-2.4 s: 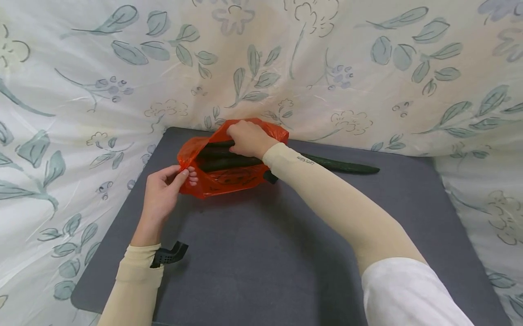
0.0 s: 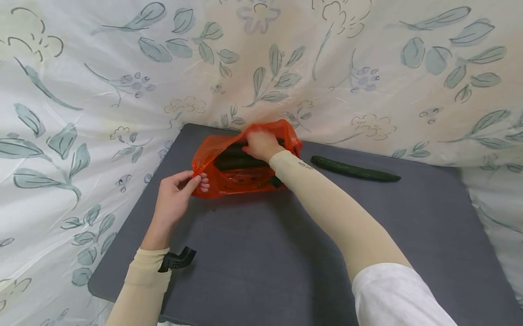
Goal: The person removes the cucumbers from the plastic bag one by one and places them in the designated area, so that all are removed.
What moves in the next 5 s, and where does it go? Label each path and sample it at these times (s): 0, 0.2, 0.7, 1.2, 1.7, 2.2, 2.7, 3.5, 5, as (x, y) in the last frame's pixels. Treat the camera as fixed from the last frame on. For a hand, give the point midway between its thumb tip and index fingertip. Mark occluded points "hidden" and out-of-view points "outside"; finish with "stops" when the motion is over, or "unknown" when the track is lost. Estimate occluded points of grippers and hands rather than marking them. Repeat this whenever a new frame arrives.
left hand: (204, 177) (204, 176) (199, 172) (201, 171) (200, 170) (200, 169) (202, 167) (199, 167) (197, 166)
right hand: (247, 149) (245, 150) (245, 152) (246, 150) (246, 151) (247, 151) (247, 152) (245, 155) (258, 155)

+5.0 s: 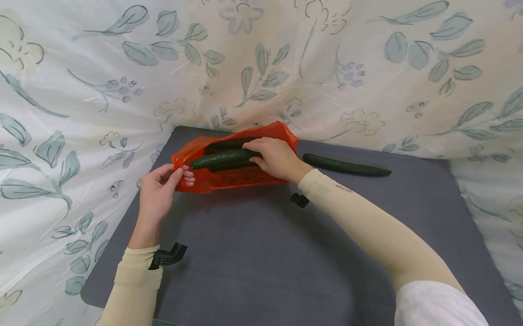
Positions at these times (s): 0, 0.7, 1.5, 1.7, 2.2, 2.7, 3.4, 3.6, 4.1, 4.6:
dark green cucumber: (241, 158) (237, 158) (222, 159) (216, 161) (208, 166) (206, 168) (238, 154) (252, 151) (280, 144) (306, 142)
right hand: (248, 155) (245, 155) (232, 157) (226, 161) (219, 167) (222, 167) (249, 155) (259, 152) (287, 145) (313, 143)

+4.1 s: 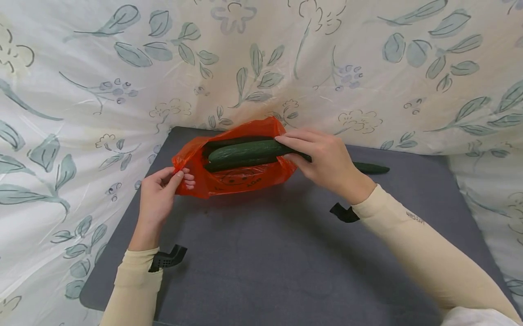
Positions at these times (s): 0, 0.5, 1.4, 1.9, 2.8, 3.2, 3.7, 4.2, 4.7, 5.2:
dark green cucumber: (275, 149) (302, 145) (337, 148) (345, 151) (348, 165) (349, 168) (349, 171) stops
right hand: (283, 149) (310, 146) (344, 149) (353, 151) (348, 165) (349, 168) (348, 171) stops

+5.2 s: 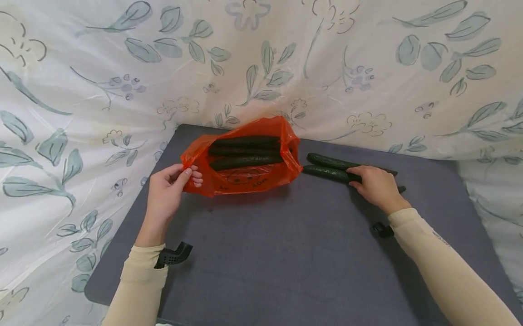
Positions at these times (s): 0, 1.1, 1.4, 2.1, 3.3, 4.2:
right hand: (352, 178) (352, 178) (350, 177) (342, 160) (326, 146) (302, 139)

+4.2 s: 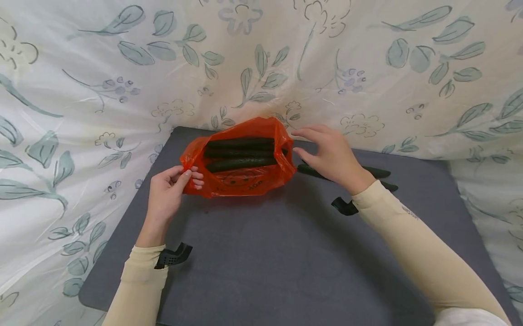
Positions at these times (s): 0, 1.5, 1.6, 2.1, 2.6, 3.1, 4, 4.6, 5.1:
right hand: (294, 142) (239, 148) (237, 147) (230, 147) (229, 145) (232, 144) (233, 150) (235, 159) (237, 163)

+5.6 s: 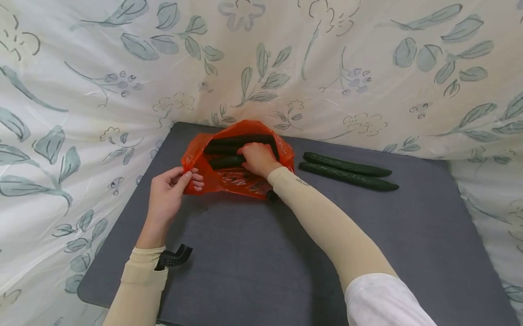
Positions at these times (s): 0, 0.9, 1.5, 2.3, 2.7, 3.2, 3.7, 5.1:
dark green cucumber: (244, 160) (246, 150) (248, 145) (250, 145) (250, 146) (248, 147) (245, 149) (249, 153)
right hand: (241, 159) (242, 149) (244, 146) (247, 144) (248, 145) (245, 146) (243, 148) (249, 153)

